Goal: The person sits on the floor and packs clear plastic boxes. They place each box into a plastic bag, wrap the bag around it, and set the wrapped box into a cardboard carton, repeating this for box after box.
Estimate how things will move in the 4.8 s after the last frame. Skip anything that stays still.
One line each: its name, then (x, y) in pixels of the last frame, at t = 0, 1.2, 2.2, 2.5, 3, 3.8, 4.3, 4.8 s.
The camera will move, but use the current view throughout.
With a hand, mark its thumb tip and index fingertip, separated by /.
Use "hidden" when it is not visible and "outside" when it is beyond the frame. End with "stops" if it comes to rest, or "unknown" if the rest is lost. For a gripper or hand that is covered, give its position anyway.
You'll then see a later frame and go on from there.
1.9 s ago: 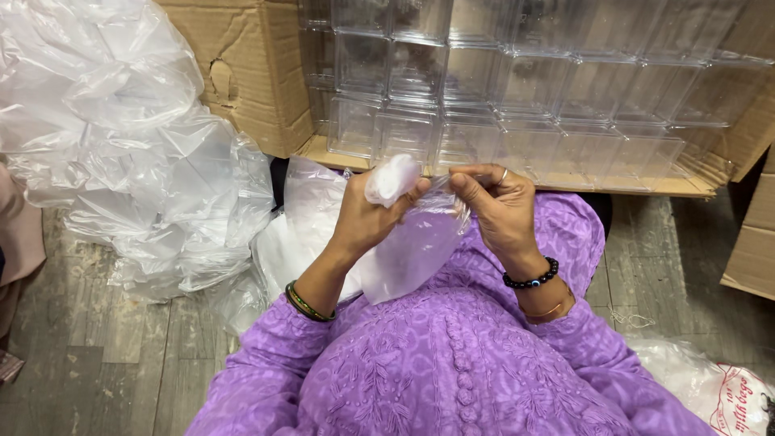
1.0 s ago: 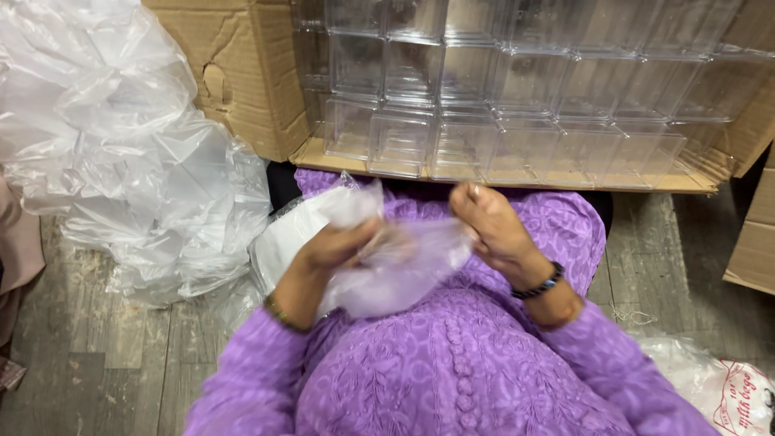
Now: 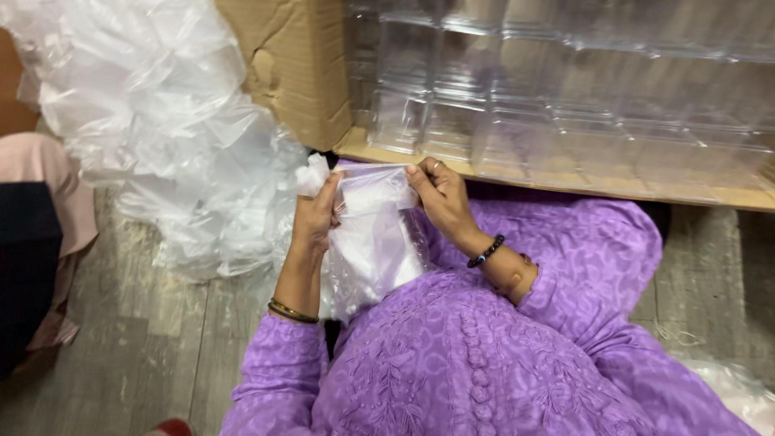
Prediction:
bunch of thin plastic bags: (315, 182) hidden (285, 349) (285, 335) (275, 234) (439, 140) (448, 152) (447, 155)
flat pack of plastic bags: (375, 254) (352, 255) (340, 273) (332, 265) (395, 235) (403, 226) stops
clear plastic bag: (373, 230) (177, 88) hidden hidden hidden hidden hidden hidden
clear plastic box: (373, 197) (174, 77) hidden hidden hidden hidden hidden hidden
clear plastic bag: hidden hidden hidden hidden hidden (488, 198) (502, 202) (496, 217)
left hand: (338, 174)/(340, 185) (152, 40)/(126, 74) (318, 313)/(281, 314) (307, 302)/(292, 301) (297, 208)/(308, 204) (472, 134)/(492, 119) (489, 156)/(489, 157) (490, 157)/(487, 160)
right hand: (414, 168)/(415, 187) (390, 196)/(394, 188) (320, 218)/(272, 176) (352, 250)/(350, 198) (473, 212)/(473, 164) (518, 153)/(516, 146) (543, 158)/(539, 162) (543, 171)/(538, 158)

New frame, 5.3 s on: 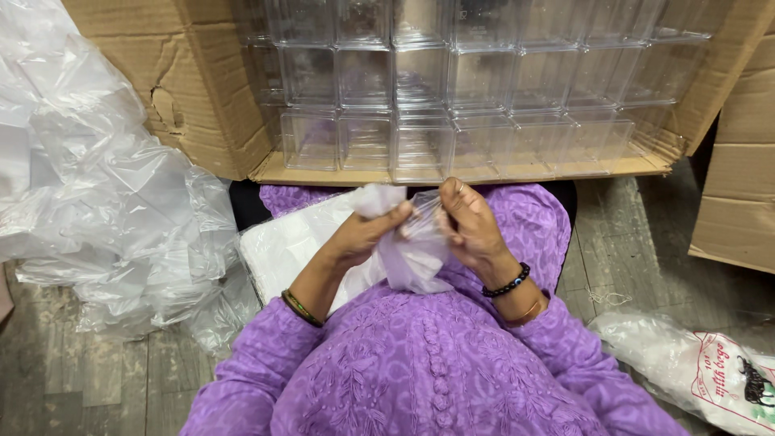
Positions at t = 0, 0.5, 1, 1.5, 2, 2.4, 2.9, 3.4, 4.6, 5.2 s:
bunch of thin plastic bags: (380, 208) (314, 187) (383, 192) (368, 177) (208, 180) (260, 169) (334, 152) (378, 198) (377, 200) (397, 208)
clear plastic bag: (418, 242) (404, 254) (421, 159) (424, 183) (290, 198) (66, 71) hidden hidden hidden hidden
clear plastic box: (424, 150) (424, 150) (426, 148) (413, 175) (275, 161) (57, 57) hidden hidden hidden hidden
left hand: (407, 205)/(421, 210) (346, 211)/(362, 213) (398, 144)/(405, 125) (381, 148)/(388, 137) (210, 177)/(242, 166) outside (295, 112)/(328, 102) (377, 125)/(393, 126) (378, 142)/(389, 136) (399, 157)/(407, 151)
right hand: (451, 189)/(444, 201) (476, 204)/(466, 189) (467, 138)/(465, 135) (448, 168)/(449, 168) (398, 184)/(400, 184) (421, 182)/(423, 174) (353, 208)/(363, 135) (398, 196)/(385, 199) (405, 180)/(400, 167) (405, 177)/(422, 131)

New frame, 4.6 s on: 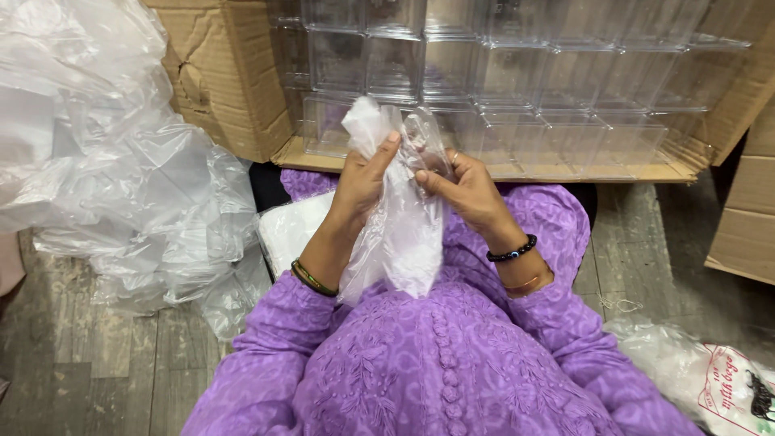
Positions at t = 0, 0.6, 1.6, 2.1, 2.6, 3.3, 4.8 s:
bunch of thin plastic bags: (390, 194) (410, 203) (410, 235) (396, 155) (376, 137) (417, 140) (420, 176)
left hand: (395, 136)/(407, 131) (415, 153)/(422, 147) (448, 190)/(452, 181) (344, 229)/(375, 247) (401, 131)/(406, 107) (437, 154)/(432, 129) (414, 179)/(421, 183)
right hand: (420, 176)/(416, 162) (421, 173)/(441, 128) (411, 174)/(406, 153) (453, 103)/(476, 103) (462, 189)/(459, 196) (442, 170)/(462, 135) (439, 240)/(422, 238)

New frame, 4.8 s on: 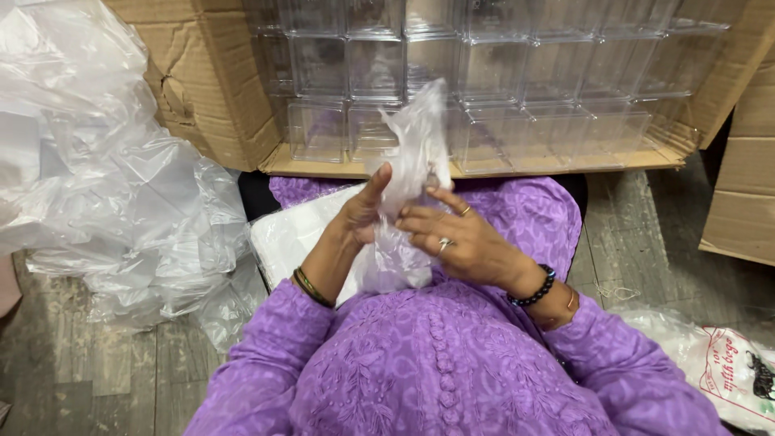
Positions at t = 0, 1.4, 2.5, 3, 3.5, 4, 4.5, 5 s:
bunch of thin plastic bags: (409, 176) (395, 174) (416, 190) (382, 165) (426, 196) (418, 177) (231, 203) (311, 176)
clear plastic bag: hidden (435, 223) (444, 209) (480, 237) (482, 113) (493, 167) (177, 70) (86, 55)
clear plastic box: (494, 139) (494, 139) (494, 139) (494, 139) (480, 150) (480, 179) (182, 63) (81, 41)
left hand: (404, 179)/(411, 182) (440, 177)/(416, 177) (443, 200)/(443, 182) (403, 184)/(419, 187) (443, 139)/(442, 138) (439, 165)/(440, 167) (191, 133)/(183, 102) outside
right hand: (432, 237)/(414, 237) (462, 172)/(459, 169) (475, 180)/(472, 184) (542, 225)/(545, 216) (518, 145)/(518, 146) (492, 174)/(497, 164) (413, 185)/(417, 183) (436, 183)/(440, 183)

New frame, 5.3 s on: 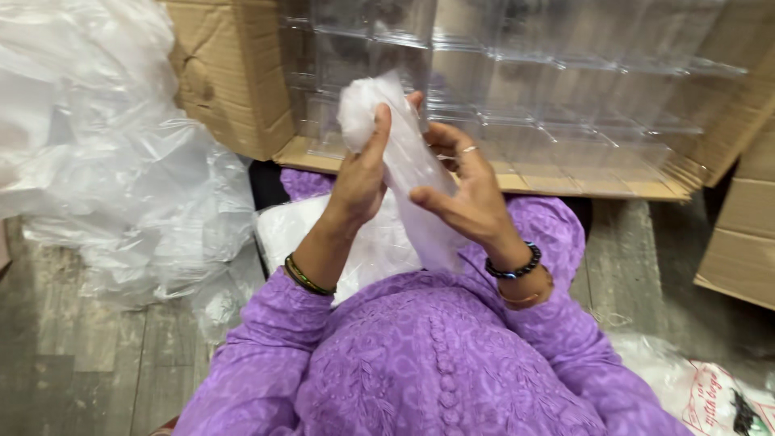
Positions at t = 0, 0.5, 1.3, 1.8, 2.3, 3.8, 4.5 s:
bunch of thin plastic bags: (394, 157) (436, 176) (434, 159) (449, 171) (440, 177) (447, 184) (405, 222)
left hand: (378, 109)/(406, 96) (441, 139)/(446, 129) (473, 167)/(472, 153) (482, 169)/(476, 172) (476, 173)/(467, 181) (479, 177)/(463, 190) (447, 188)/(466, 194)
right hand: (416, 188)/(435, 144) (465, 172)/(472, 158) (503, 166)/(504, 161) (504, 180)/(504, 179) (506, 183)/(498, 190) (519, 206)/(510, 192) (529, 227)/(523, 219)

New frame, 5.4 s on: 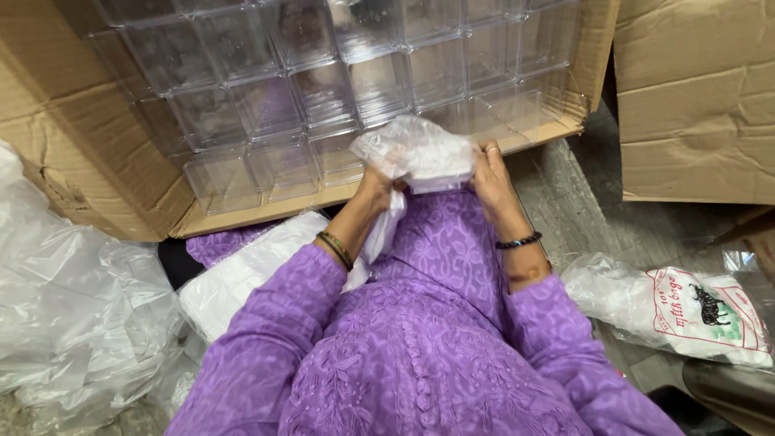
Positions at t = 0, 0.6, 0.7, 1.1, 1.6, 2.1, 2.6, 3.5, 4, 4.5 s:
bunch of thin plastic bags: (385, 218) (343, 302) (323, 309) (179, 269) outside outside (308, 208) (324, 189) (328, 194) (302, 261)
clear plastic bag: (418, 151) (396, 254) (366, 243) (217, 204) outside outside hidden hidden hidden hidden
clear plastic box: (436, 165) (398, 252) (365, 246) (201, 199) outside outside hidden hidden hidden hidden
clear plastic box: (515, 116) (515, 116) (515, 116) (502, 114) (373, 153) stops
clear plastic bag: hidden hidden hidden hidden hidden hidden (334, 220) (363, 219) (365, 221) (356, 256)
left hand: (407, 145)/(408, 148) (363, 251)/(392, 259) (318, 252)/(341, 245) outside outside outside (289, 173)/(309, 152) (350, 183)/(339, 174) (354, 181)/(356, 190) (315, 208)/(330, 217)
right hand: (475, 147)/(468, 150) (369, 226)/(361, 225) (373, 223)/(372, 217) (473, 130)/(511, 81) (360, 175)/(388, 120) (399, 182)/(421, 135) (339, 197)/(342, 193) (377, 167)/(376, 165) (384, 182)/(381, 175) (408, 195)/(408, 187)

